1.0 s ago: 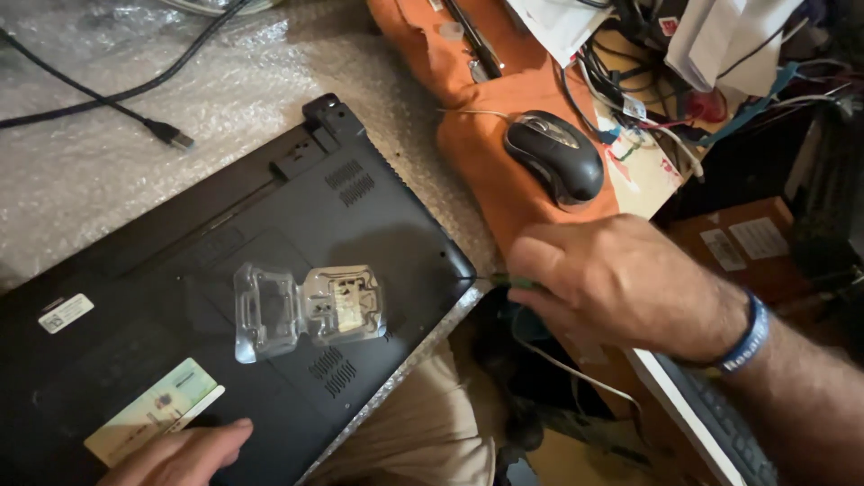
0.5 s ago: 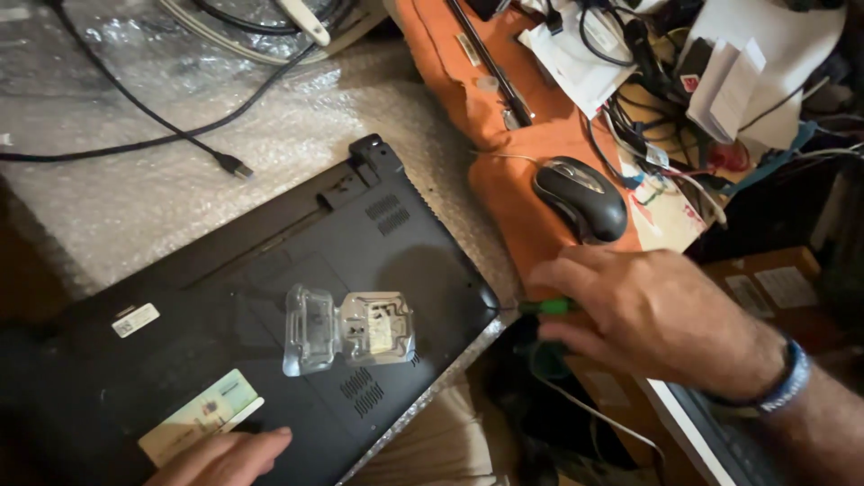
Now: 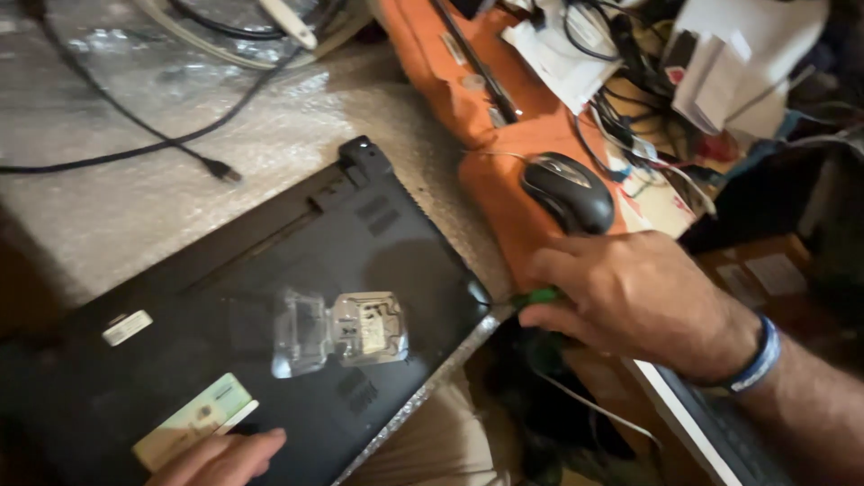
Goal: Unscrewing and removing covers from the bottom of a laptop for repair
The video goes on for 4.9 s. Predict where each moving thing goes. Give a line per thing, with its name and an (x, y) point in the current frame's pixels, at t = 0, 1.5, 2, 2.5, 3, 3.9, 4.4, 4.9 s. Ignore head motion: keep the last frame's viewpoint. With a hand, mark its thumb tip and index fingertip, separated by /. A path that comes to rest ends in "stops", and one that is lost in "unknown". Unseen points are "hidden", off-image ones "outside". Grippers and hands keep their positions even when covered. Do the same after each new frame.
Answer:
green and black screwdriver: (540, 296) (547, 297) (575, 300) (469, 324) (482, 378) (432, 410) (445, 405) (446, 414)
left hand: (270, 480)/(287, 429) outside/(289, 437) outside/(295, 439) outside/(295, 442) (328, 451)/(317, 427) (264, 417)/(257, 435) (253, 423)/(259, 422) (283, 424)/(233, 464)
right hand: (522, 307)/(554, 286) (531, 318)/(557, 296) (552, 330)/(563, 294) (458, 339)/(468, 313) (472, 399)/(480, 363) (421, 433)/(431, 399) (435, 425)/(446, 390) (437, 437)/(449, 402)

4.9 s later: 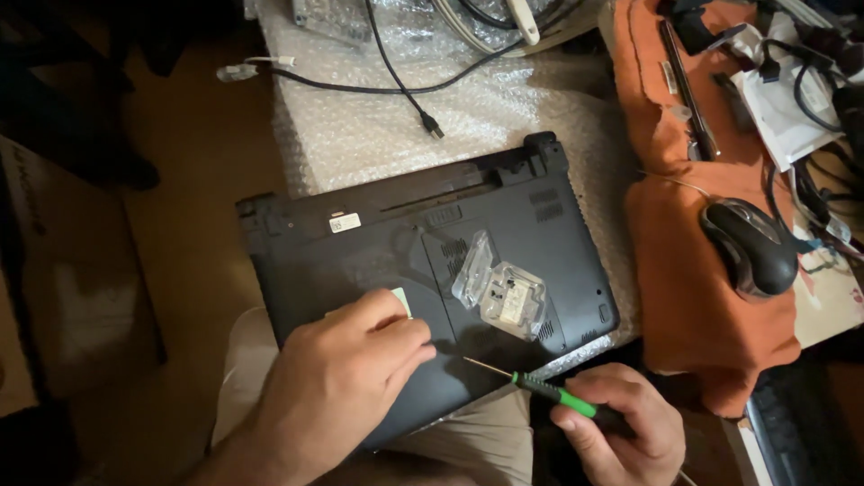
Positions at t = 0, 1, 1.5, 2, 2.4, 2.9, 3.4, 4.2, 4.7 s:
green and black screwdriver: (570, 400) (543, 446) (684, 389) (704, 330) (686, 312) (663, 302) (668, 297) (679, 296) (687, 288)
left hand: (432, 349)/(395, 362) (423, 418)/(409, 430) (439, 421)/(437, 364) (398, 376)/(394, 333) (405, 363)/(415, 329) (388, 343)/(414, 320) (370, 361)/(400, 333) (410, 345)/(409, 358) (397, 352)/(393, 368)
right hand: (556, 416)/(574, 391) (527, 464)/(541, 432) (671, 403)/(680, 387) (696, 336)/(704, 322) (679, 327)/(690, 304) (644, 314)/(697, 304) (647, 305)/(703, 295) (664, 300)/(689, 290) (671, 295)/(685, 282)

